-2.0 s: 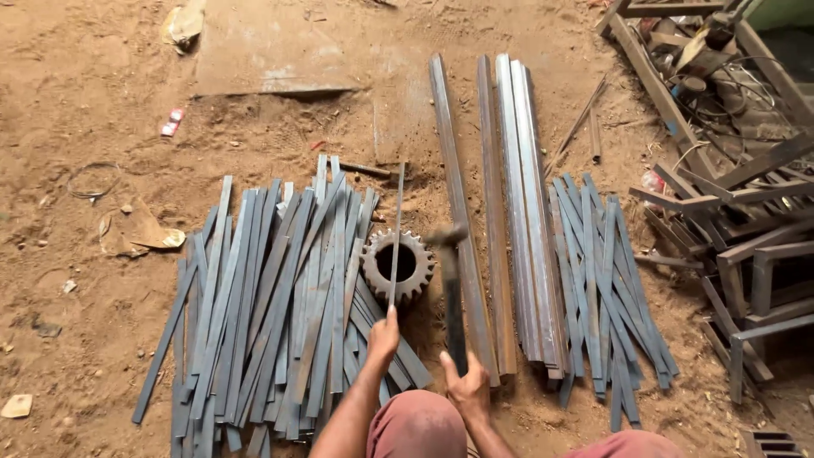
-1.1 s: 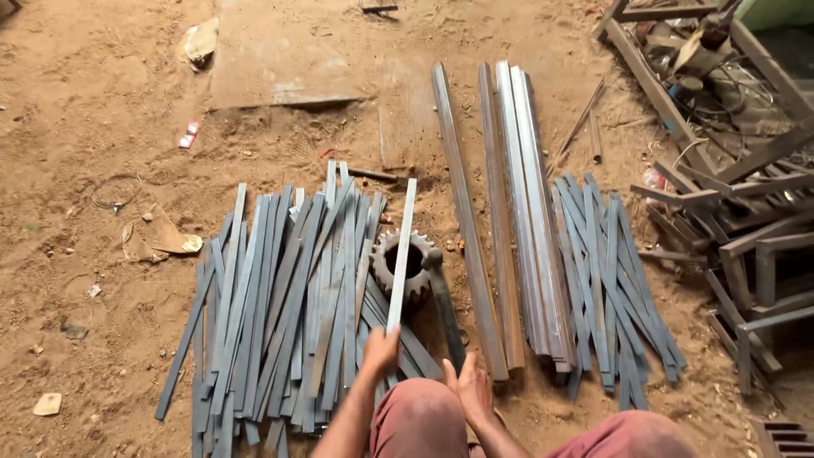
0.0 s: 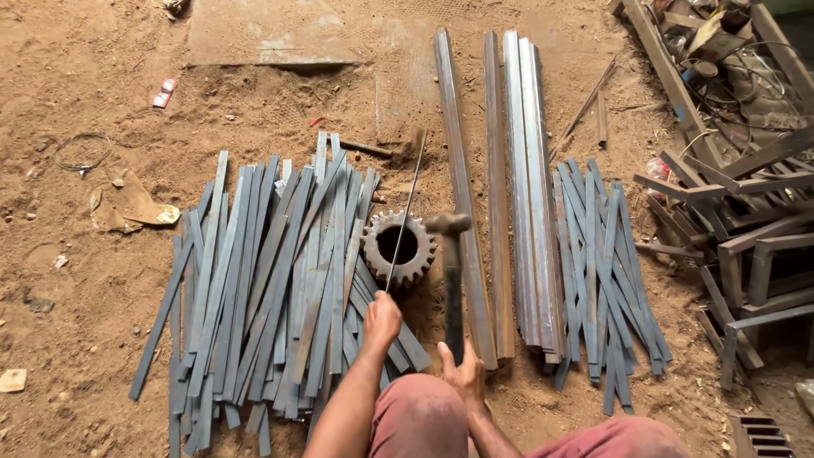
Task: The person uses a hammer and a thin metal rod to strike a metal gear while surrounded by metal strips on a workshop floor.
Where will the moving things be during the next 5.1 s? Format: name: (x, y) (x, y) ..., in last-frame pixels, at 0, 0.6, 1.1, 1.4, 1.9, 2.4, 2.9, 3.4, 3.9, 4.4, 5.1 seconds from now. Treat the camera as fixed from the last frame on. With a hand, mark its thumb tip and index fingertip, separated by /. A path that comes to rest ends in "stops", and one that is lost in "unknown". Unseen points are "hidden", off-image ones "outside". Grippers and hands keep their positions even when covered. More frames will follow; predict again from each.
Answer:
ball-peen hammer with dark handle: (453, 282) (442, 271) (444, 287) (442, 287) (446, 290) (440, 269) (450, 274) (446, 278) (438, 273) (440, 282) (452, 257)
flat blue-grey metal strip: (404, 216) (402, 231) (407, 206) (411, 196) (394, 215) (400, 233) (392, 262) (418, 72) (394, 219) (409, 210) (389, 226)
left hand: (389, 294)/(386, 299) (384, 306)/(381, 303) (410, 228)/(425, 237) (414, 210)/(426, 221) (386, 280)/(385, 297) (390, 319)/(391, 345) (386, 328)/(382, 335) (375, 203)/(374, 209) (396, 249)/(399, 253) (416, 231)/(430, 235) (376, 324)/(369, 323)
right hand: (442, 344)/(450, 347) (438, 332)/(450, 334) (440, 339)/(458, 344) (438, 337)/(456, 341) (440, 343)/(451, 349) (454, 320)/(445, 329) (447, 321)/(459, 323) (443, 325)/(456, 324) (433, 327)/(447, 333) (432, 331)/(447, 333) (438, 317)/(447, 316)

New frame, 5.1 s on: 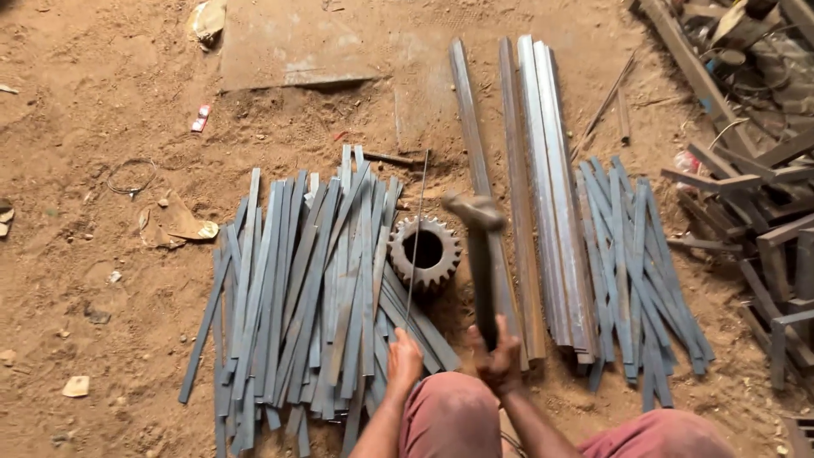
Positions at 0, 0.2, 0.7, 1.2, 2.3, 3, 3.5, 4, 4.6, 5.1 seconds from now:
ball-peen hammer with dark handle: (481, 267) (514, 303) (472, 279) (478, 294) (501, 263) (443, 250) (442, 225) (446, 265) (470, 272) (469, 286)
flat blue-grey metal strip: (417, 239) (419, 244) (416, 255) (434, 227) (405, 234) (399, 279) (398, 296) (398, 315) (390, 54) (413, 222)
left hand: (410, 336)/(403, 335) (415, 343)/(406, 343) (415, 344)/(411, 348) (429, 250)/(455, 250) (396, 315)/(407, 324) (385, 377)/(389, 390) unknown
right hand: (470, 328)/(479, 326) (464, 324)/(472, 316) (471, 329)/(489, 317) (474, 344)/(491, 320) (480, 328)/(487, 330) (440, 315)/(454, 301) (443, 298)/(451, 292) (453, 321)/(466, 317) (471, 321)/(488, 321) (471, 342)/(486, 340)

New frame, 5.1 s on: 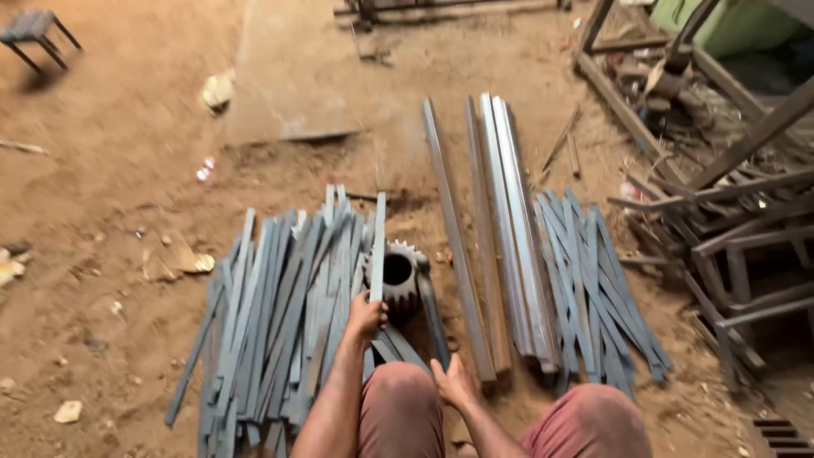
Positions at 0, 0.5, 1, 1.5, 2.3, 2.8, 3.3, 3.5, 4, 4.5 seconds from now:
ball-peen hammer with dark handle: (431, 312) (430, 324) (432, 326) (445, 271) (431, 309) (430, 312) (427, 310) (428, 304) (424, 321) (428, 316)
flat blue-grey metal strip: (378, 252) (390, 256) (390, 246) (392, 254) (390, 270) (396, 245) (398, 235) hidden hidden hidden
left hand: (381, 303)/(381, 294) (391, 273)/(409, 276) (392, 258)/(411, 260) (383, 336)/(378, 336) (391, 298)/(400, 305) (397, 262)/(409, 267) (392, 285)/(389, 296) (465, 315)/(468, 313) (345, 377)/(314, 374) (332, 362)/(327, 364)
right hand: (433, 364)/(449, 364) (427, 374)/(444, 376) (430, 374)/(444, 380) (431, 339)/(439, 342) (431, 354)/(446, 356) (428, 357)/(443, 361) (426, 357)/(440, 363) (426, 359)/(440, 368) (425, 369)/(437, 378) (425, 363)/(435, 373)

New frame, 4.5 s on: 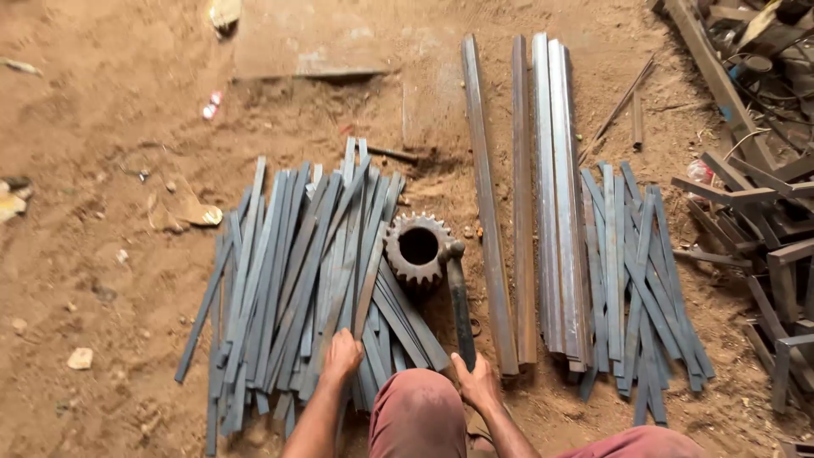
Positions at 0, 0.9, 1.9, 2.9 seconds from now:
ball-peen hammer with dark handle: (459, 304) (475, 319) (500, 327) hidden
flat blue-grey metal strip: (368, 286) (408, 259) (337, 342) (418, 285)
left hand: (353, 337)/(348, 338) (410, 286)/(424, 293) (349, 387)/(364, 387) (416, 349)/(428, 346)
right hand: (454, 355)/(463, 365) (473, 367)/(482, 372) (503, 316)/(501, 312) unknown

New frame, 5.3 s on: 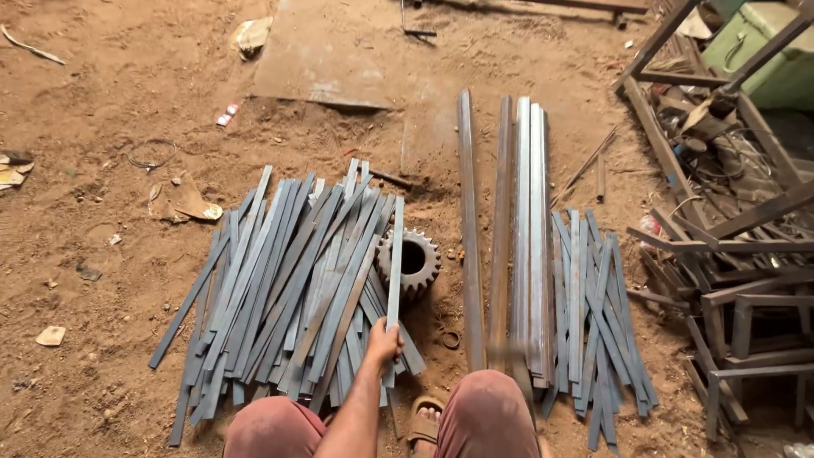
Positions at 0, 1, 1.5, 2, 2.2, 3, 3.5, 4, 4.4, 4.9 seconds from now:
ball-peen hammer with dark handle: hidden (453, 279) (406, 271) (407, 274) (426, 230) (422, 223) (419, 253) (460, 172) (426, 280) (453, 296)
flat blue-grey metal strip: (396, 270) (384, 251) (385, 258) (383, 289) (385, 307) (383, 339) (380, 342) (376, 335) (370, 337) (399, 272)
left hand: (398, 321)/(399, 320) (383, 317)/(388, 325) (382, 335)/(389, 357) (382, 377)/(393, 404) (382, 396)/(391, 424) (376, 438)/outside (376, 439)/outside (365, 436)/outside (361, 435)/(357, 446) (394, 345)/(386, 353)

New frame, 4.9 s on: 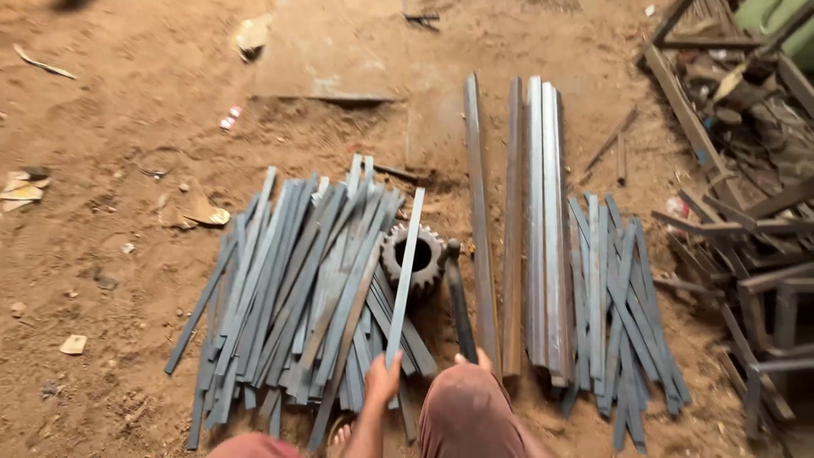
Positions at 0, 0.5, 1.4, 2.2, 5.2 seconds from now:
ball-peen hammer with dark handle: (459, 303) (467, 300) (473, 292) (464, 295) (485, 433)
flat blue-grey metal strip: (404, 280) (431, 236) hidden hidden hidden
flat blue-grey metal strip: hidden hidden hidden (363, 276) (386, 310)
left hand: (400, 354)/(393, 362) (430, 258)/(450, 261) (548, 320)/(540, 301) (341, 354)/(329, 350) (366, 380)/(365, 395)
right hand: (452, 359)/(465, 353) (470, 347)/(479, 351) (473, 347)/(476, 350) (464, 344)/(472, 350) outside

